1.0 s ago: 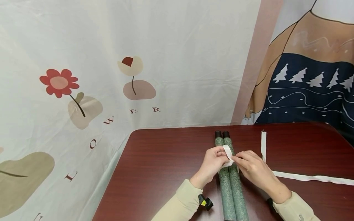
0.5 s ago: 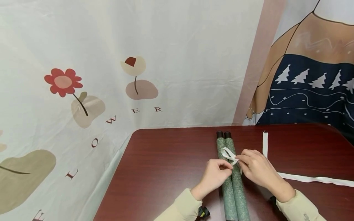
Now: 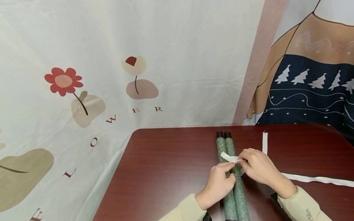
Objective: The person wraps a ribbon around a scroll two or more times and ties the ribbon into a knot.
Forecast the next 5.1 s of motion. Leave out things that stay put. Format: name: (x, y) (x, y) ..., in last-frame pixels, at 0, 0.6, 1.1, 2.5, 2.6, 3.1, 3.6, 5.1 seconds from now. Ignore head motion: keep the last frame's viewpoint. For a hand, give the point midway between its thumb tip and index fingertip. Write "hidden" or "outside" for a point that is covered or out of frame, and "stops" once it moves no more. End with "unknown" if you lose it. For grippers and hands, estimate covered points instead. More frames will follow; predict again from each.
white ribbon: (233, 160) (234, 160) (236, 163) (232, 167) (232, 167) (231, 167) (230, 169) (230, 171)
left hand: (230, 169) (234, 167) (235, 172) (215, 165) (211, 165) (197, 164) (189, 165) (169, 169)
right hand: (235, 161) (232, 164) (231, 164) (240, 168) (241, 168) (245, 166) unknown

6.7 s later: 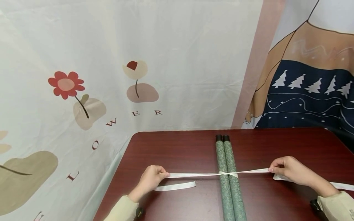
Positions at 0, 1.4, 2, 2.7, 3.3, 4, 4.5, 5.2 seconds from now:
left hand: (163, 177) (164, 177) (172, 171) (201, 178) (202, 177) (211, 168) (214, 167) (213, 162)

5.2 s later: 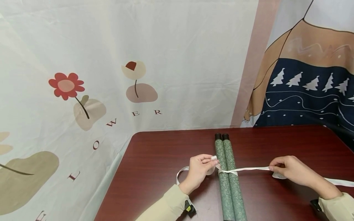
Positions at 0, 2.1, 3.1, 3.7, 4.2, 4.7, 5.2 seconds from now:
right hand: (266, 170) (321, 157) (254, 138) (215, 145) (207, 152) (214, 153) (214, 161)

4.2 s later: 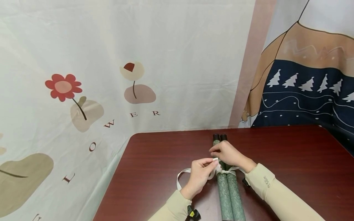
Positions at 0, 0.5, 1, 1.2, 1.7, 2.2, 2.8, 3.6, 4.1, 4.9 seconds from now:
left hand: (213, 163) (213, 161) (216, 163) (213, 162) (205, 156) (210, 164) (197, 164) (205, 179) (223, 186) (239, 196)
right hand: (206, 153) (212, 153) (213, 161) (214, 159) (215, 159) (215, 159) (217, 156) stops

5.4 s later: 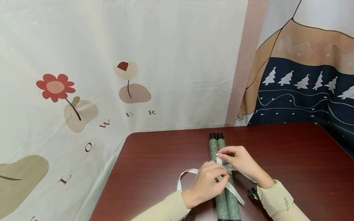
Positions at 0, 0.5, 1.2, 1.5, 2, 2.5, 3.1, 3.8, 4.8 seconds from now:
left hand: (221, 174) (213, 156) (216, 160) (215, 161) (214, 162) (214, 161) (213, 160) (212, 159) (210, 158)
right hand: (213, 156) (213, 156) (213, 157) (218, 164) (218, 182) (236, 179) (259, 179) (280, 184) unknown

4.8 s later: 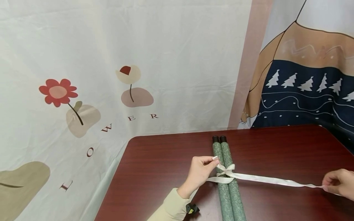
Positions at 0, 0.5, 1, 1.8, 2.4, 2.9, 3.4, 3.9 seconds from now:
left hand: (214, 162) (214, 162) (215, 162) (219, 168) (229, 187) (232, 200) (231, 204) (220, 205)

